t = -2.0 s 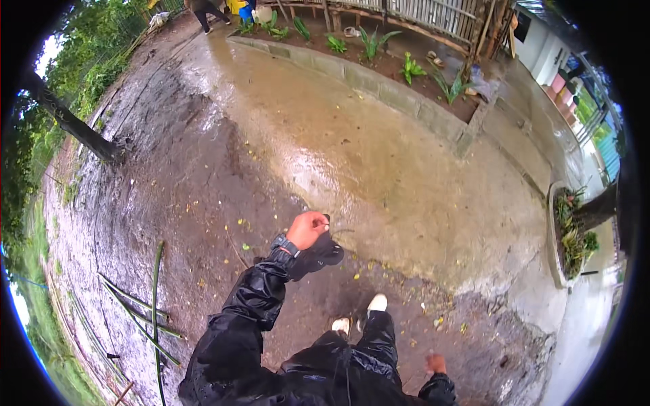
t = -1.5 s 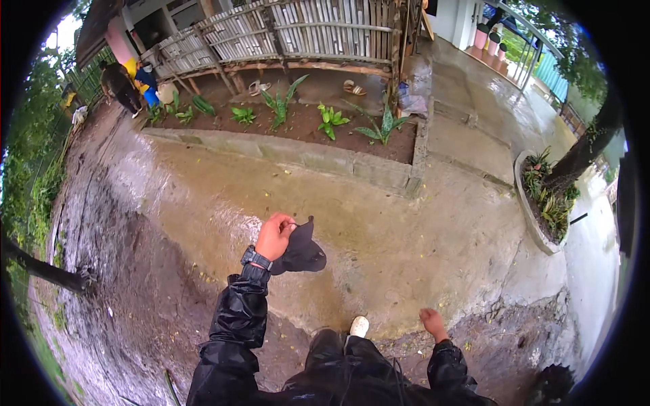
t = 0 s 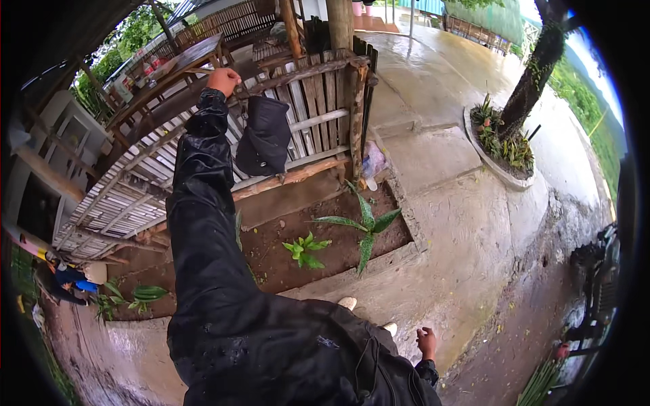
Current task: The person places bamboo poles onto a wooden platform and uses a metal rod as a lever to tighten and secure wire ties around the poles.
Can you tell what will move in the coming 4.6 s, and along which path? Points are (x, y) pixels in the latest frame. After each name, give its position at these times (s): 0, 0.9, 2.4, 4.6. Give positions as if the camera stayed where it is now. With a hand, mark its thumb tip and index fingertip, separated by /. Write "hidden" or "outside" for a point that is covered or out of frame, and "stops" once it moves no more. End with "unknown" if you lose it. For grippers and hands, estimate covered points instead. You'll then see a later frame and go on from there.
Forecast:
left hand: (239, 77)/(237, 76) (231, 78)/(232, 80) (494, 396)/(492, 394) outside
right hand: (418, 328)/(422, 327) (415, 353)/(420, 351) outside unknown

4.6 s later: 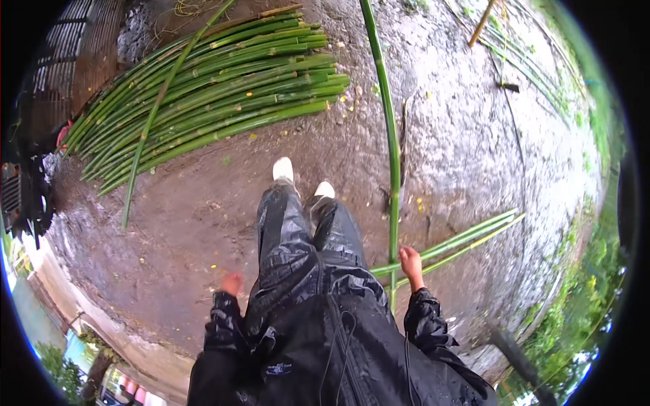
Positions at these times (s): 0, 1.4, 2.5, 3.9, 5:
green bamboo pole: (160, 96) (160, 96) (221, 46) outside outside
left hand: (240, 279)/(239, 276) (281, 67)/(281, 68) (297, 12)/(295, 15) outside outside
right hand: (399, 248)/(400, 247) outside outside outside outside

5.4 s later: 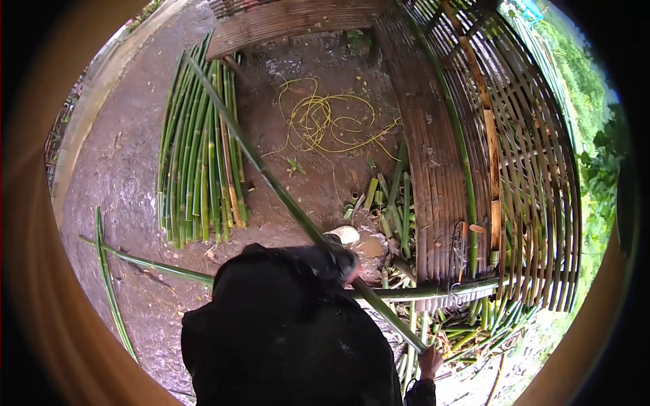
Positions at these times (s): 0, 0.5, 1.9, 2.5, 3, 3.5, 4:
green bamboo pole: (291, 205) (276, 141) hidden hidden hidden hidden hidden
long green bamboo pole: (434, 382) (434, 382) (434, 382) (455, 356) (462, 374) (497, 278) (502, 283)
left hand: (351, 277)/(349, 274) (326, 211)/(325, 213) (404, 270)/(427, 263) (403, 267)/(427, 262) (401, 277)/(422, 269) (411, 273)/(425, 269) (463, 238)/(478, 242)
right hand: (420, 353)/(425, 351) (313, 228)/(322, 224) (420, 317)/(415, 316) (428, 337)/(426, 335) (445, 369)/(444, 365) (471, 213)/(464, 207) (435, 368)/(452, 360)

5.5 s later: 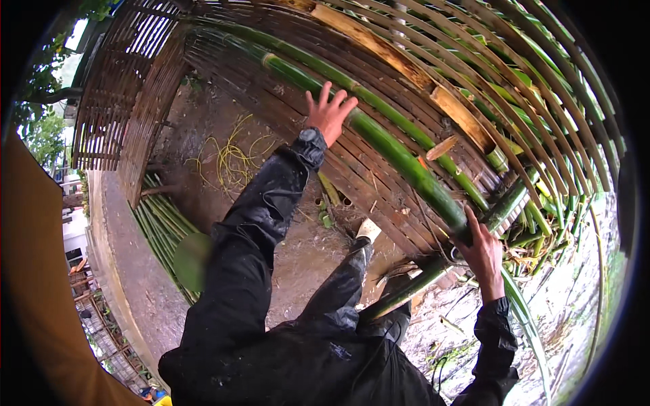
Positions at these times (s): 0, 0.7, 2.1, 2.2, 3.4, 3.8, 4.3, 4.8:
long green bamboo pole: (418, 178) (376, 135) (480, 226) (476, 220) (474, 223) (475, 224) (471, 223) (480, 222)
metal-framed bow saw: (429, 213) hidden (440, 219) (433, 215) (434, 290) (459, 262) (454, 259) (470, 208)
left hand: (334, 110)/(354, 98) (288, 71)/(302, 56) (371, 126)/(389, 119) (372, 123)/(389, 117) (354, 115)/(372, 109) (358, 115)/(373, 110) (351, 113)/(368, 109) (369, 122)/(383, 114)
right hand: (458, 238)/(470, 206) (390, 161)/(403, 135) (442, 251)/(447, 251) (438, 248)/(443, 249) (398, 351)/(397, 353) (432, 318)/(422, 316) (428, 314)/(424, 315) (454, 256)/(450, 262)

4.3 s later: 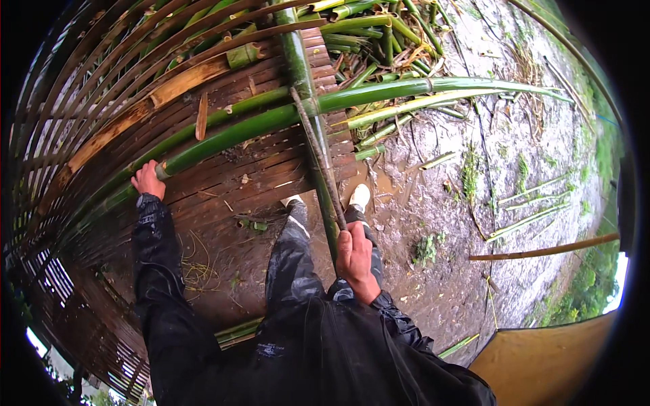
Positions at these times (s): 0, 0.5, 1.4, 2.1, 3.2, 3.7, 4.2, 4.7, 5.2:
long green bamboo pole: (313, 107) (315, 95) (363, 155) (395, 167) (393, 162) (391, 163) (391, 164) (390, 165) (384, 163)
metal-framed bow saw: (318, 157) (290, 113) (401, 153) (435, 168) (443, 185) (433, 151) (432, 148) (432, 153) (429, 166)
left hand: (155, 180)/(157, 163) (165, 170)/(163, 154) (310, 175)/(319, 153) (383, 171)/(385, 152) (384, 168)/(380, 155) (383, 170)/(381, 157) (385, 169)/(383, 158) (383, 167)/(381, 153) (377, 169)/(374, 154)
right hand: (341, 230)/(345, 230) (300, 165)/(312, 168) (408, 212)/(407, 214) (435, 210)/(432, 213) (449, 221)/(445, 226) (436, 179)/(432, 182) (436, 179)/(433, 179) (436, 184)/(433, 185) (436, 200)/(433, 199)

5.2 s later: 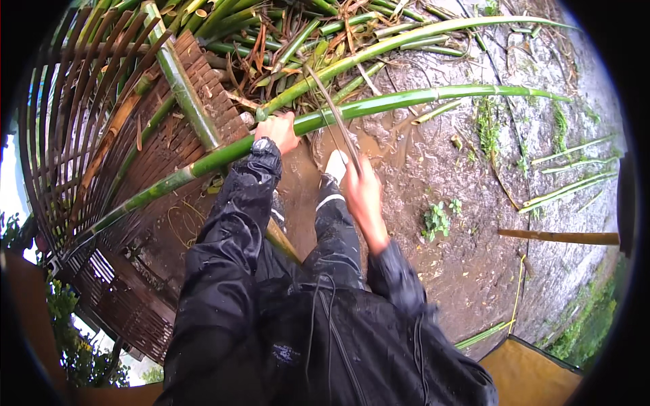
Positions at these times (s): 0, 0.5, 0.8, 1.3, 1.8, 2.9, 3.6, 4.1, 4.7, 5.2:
metal-framed bow saw: (333, 116) (347, 135) (334, 88) (346, 119) (338, 105) (336, 93) (346, 127) (338, 96) (352, 130) (337, 97)
left hand: (294, 132)/(290, 116) (296, 134)/(291, 116) (307, 131)/(301, 115) (308, 138)/(301, 123) (303, 129)/(297, 114) (300, 132)/(302, 115) (300, 134)/(301, 119) (302, 138)/(296, 119) (293, 126)/(291, 116) (296, 132)/(295, 119)
right hand: (351, 161)/(353, 160) (363, 187)/(365, 184) (343, 119)/(346, 122) (360, 170)/(363, 169) (347, 159)/(351, 157) (344, 128)/(349, 135) (361, 180)/(361, 177) (346, 137)/(349, 140) (366, 180)/(368, 182) (344, 142)/(347, 149)

